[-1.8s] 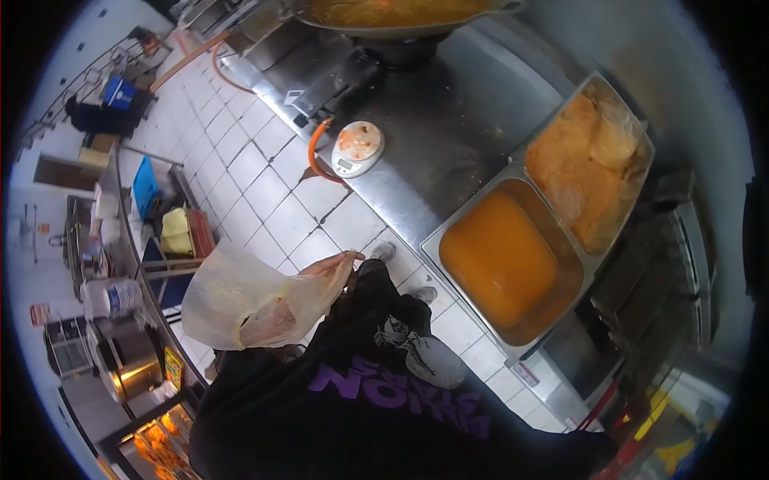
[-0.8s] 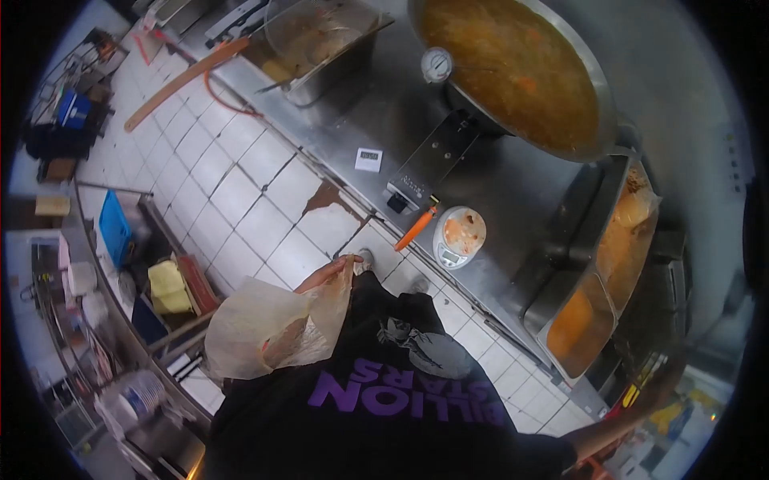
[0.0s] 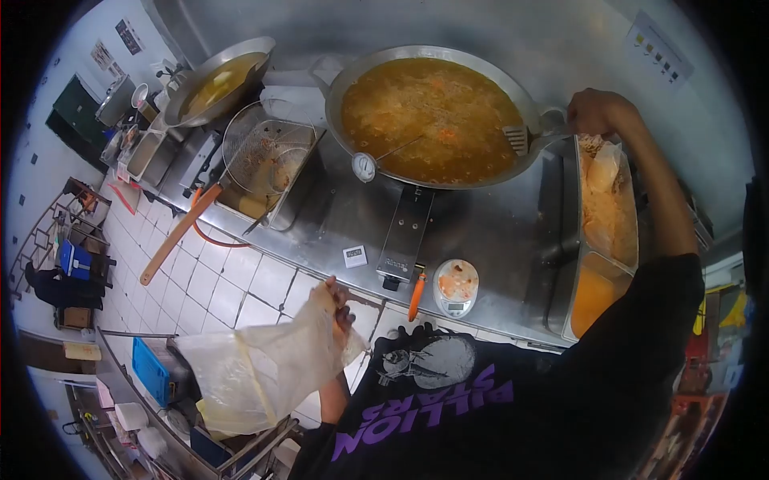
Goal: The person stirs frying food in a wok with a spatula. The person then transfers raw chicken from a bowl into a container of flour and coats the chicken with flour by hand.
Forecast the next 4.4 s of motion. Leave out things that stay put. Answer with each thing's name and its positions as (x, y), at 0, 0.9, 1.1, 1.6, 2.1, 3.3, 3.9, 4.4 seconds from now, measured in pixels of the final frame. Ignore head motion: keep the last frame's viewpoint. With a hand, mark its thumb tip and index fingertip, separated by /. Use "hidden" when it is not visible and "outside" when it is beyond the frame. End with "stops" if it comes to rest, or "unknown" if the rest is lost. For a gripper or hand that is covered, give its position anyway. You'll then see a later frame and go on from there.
translucent plastic bag: (270, 366) (255, 305) (257, 308) (263, 320) (268, 314) (265, 289) (268, 291) (261, 306)
slotted metal spatula: (543, 134) (486, 143) (481, 135) (464, 109) (465, 108) (515, 102) (531, 128) (452, 73)
left hand: (318, 292)/(332, 282) (324, 187)/(345, 177) (325, 186)/(345, 176) (325, 195)/(346, 180) (331, 194)/(349, 181) (333, 201)/(352, 181) (332, 206)/(351, 179) (321, 212)/(347, 185)
right hand: (577, 127)/(587, 132) (505, 148)/(506, 145) (496, 142)/(496, 133) (474, 115)/(478, 102) (482, 116)/(487, 101) (544, 117)/(549, 103) (559, 129)/(563, 127) (503, 60)/(513, 60)

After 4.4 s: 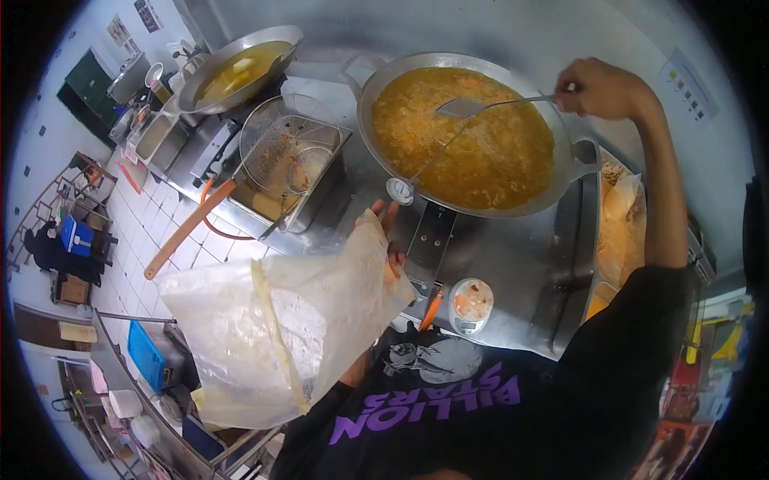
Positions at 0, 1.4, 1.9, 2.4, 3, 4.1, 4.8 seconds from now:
translucent plastic bag: (286, 330) (280, 315) (279, 315) (276, 319) hidden (275, 304) (275, 302)
slotted metal spatula: (507, 102) (447, 118) (458, 114) (461, 99) (470, 87) (481, 67) (439, 102)
right hand: (563, 100)/(569, 99) (474, 134)/(478, 135) (488, 124)/(489, 118) (513, 122)/(512, 114) (510, 107)/(509, 103) (518, 77)/(519, 75) (491, 110)/(475, 100)

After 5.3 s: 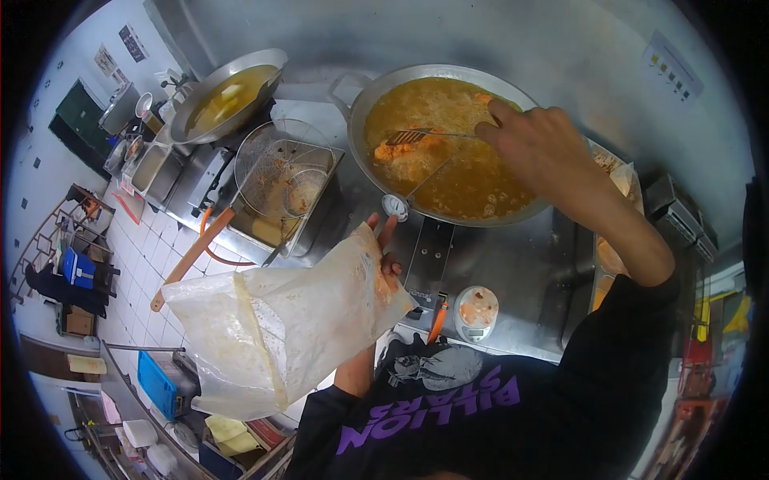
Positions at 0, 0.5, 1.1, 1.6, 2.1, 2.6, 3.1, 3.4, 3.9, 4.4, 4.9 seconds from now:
slotted metal spatula: (442, 134) (468, 146) (458, 127) (563, 157) (560, 180) (532, 195) (491, 166) (484, 140) (494, 122) (513, 128) (525, 124)
right hand: (508, 146)/(493, 134) (513, 153)/(501, 143) (506, 137)/(495, 125) (620, 169)/(617, 159) (598, 188)/(598, 183) (547, 201)/(555, 200) (499, 175)/(508, 173) (497, 147)/(506, 147) (515, 132)/(527, 134) (539, 138)/(548, 141) (551, 129)/(561, 131)

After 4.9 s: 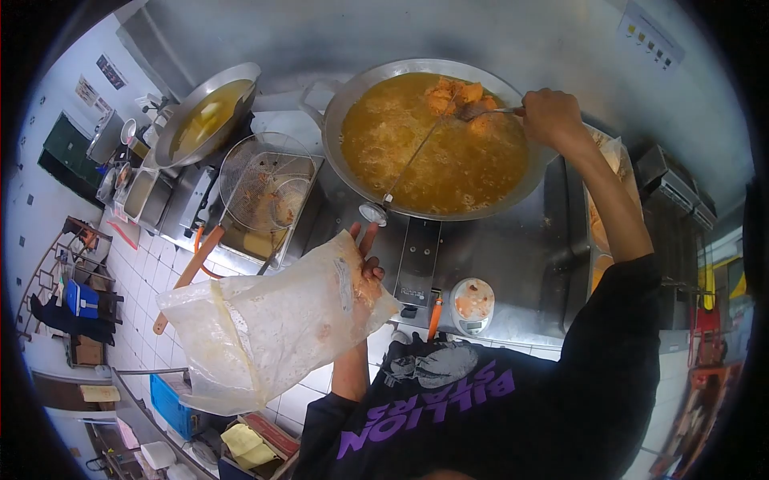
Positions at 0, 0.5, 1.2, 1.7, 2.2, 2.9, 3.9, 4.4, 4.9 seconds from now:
translucent plastic bag: (274, 325) (270, 329) (271, 327) (271, 330) (300, 380) (434, 440) (437, 443) outside outside
slotted metal spatula: (497, 110) (524, 87) (520, 149) (545, 131) (521, 157) (645, 190) hidden hidden hidden
left hand: (326, 257)/(357, 227) (328, 252)/(357, 224) (330, 251)/(357, 221) (327, 254)/(357, 222) (352, 314)/(370, 284) (471, 384)/(487, 359) (434, 430)/(440, 416) outside outside
right hand: (525, 112)/(536, 112) (547, 95)/(550, 93) (550, 156)/(547, 146) (581, 146)/(575, 139) (558, 188)/(547, 167) (652, 213)/(647, 196) (643, 313)/(644, 291) outside outside

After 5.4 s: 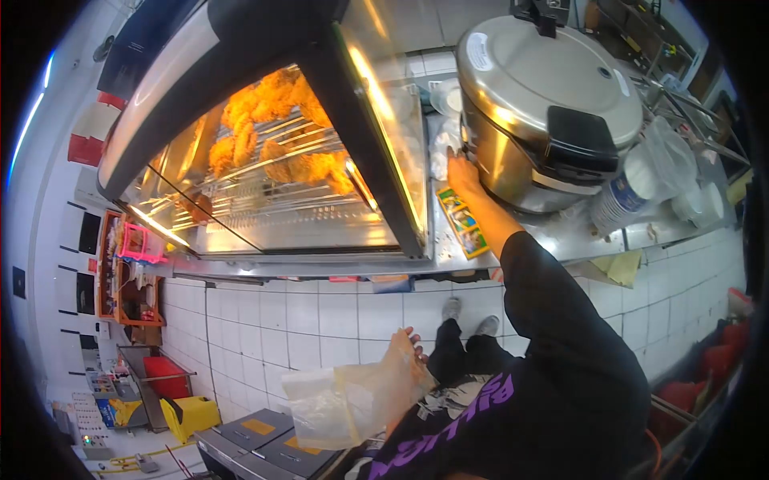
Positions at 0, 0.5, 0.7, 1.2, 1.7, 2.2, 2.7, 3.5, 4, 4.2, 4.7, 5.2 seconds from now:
translucent plastic bag: (354, 396) (333, 361) (337, 342) (380, 289) (521, 311) (654, 369) (718, 300) hidden hidden hidden hidden hidden
clear disposable plastic glove: (441, 150) (441, 154) (450, 170) (507, 204) (614, 336) (646, 392) (704, 378) hidden hidden hidden hidden hidden
left hand: (390, 333)/(408, 327) (391, 305)/(406, 305) (412, 290)/(428, 293) (470, 229)/(479, 225) (601, 319)/(598, 326) (667, 377)/(657, 387) (714, 341)/(709, 346) unknown
right hand: (452, 162)/(450, 149) (449, 173)/(453, 170) (466, 196)/(468, 192) (537, 227)/(527, 225) (624, 362)/(619, 350) (646, 364)/(644, 348) (701, 393)/(698, 395) unknown

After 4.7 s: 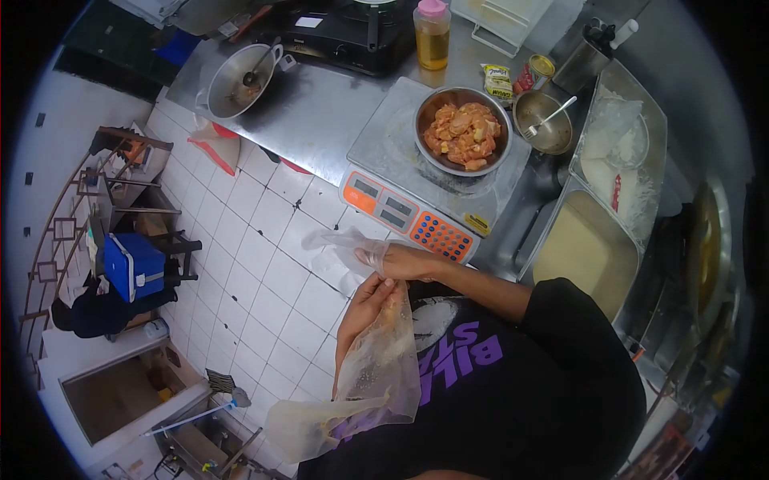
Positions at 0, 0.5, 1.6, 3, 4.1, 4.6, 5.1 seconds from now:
translucent plastic bag: (361, 386) (307, 351) (252, 285) (250, 244) (393, 125) (425, 89) (403, 86)
clear disposable plastic glove: (342, 254) (337, 218) (461, 137) (536, 94) outside hidden outside
handful of raw chicken pieces: (464, 131) (464, 131) (464, 131) (491, 74) outside hidden outside
left hand: (389, 279)/(399, 279) (363, 259)/(372, 261) (313, 238)/(329, 233) (276, 239)/(293, 225) (328, 144)/(320, 147) (347, 115)/(339, 123) (342, 113)/(336, 121)
right hand: (355, 253)/(354, 251) (349, 190)/(327, 203) (417, 145)/(419, 108) (494, 74)/(484, 54) outside unknown

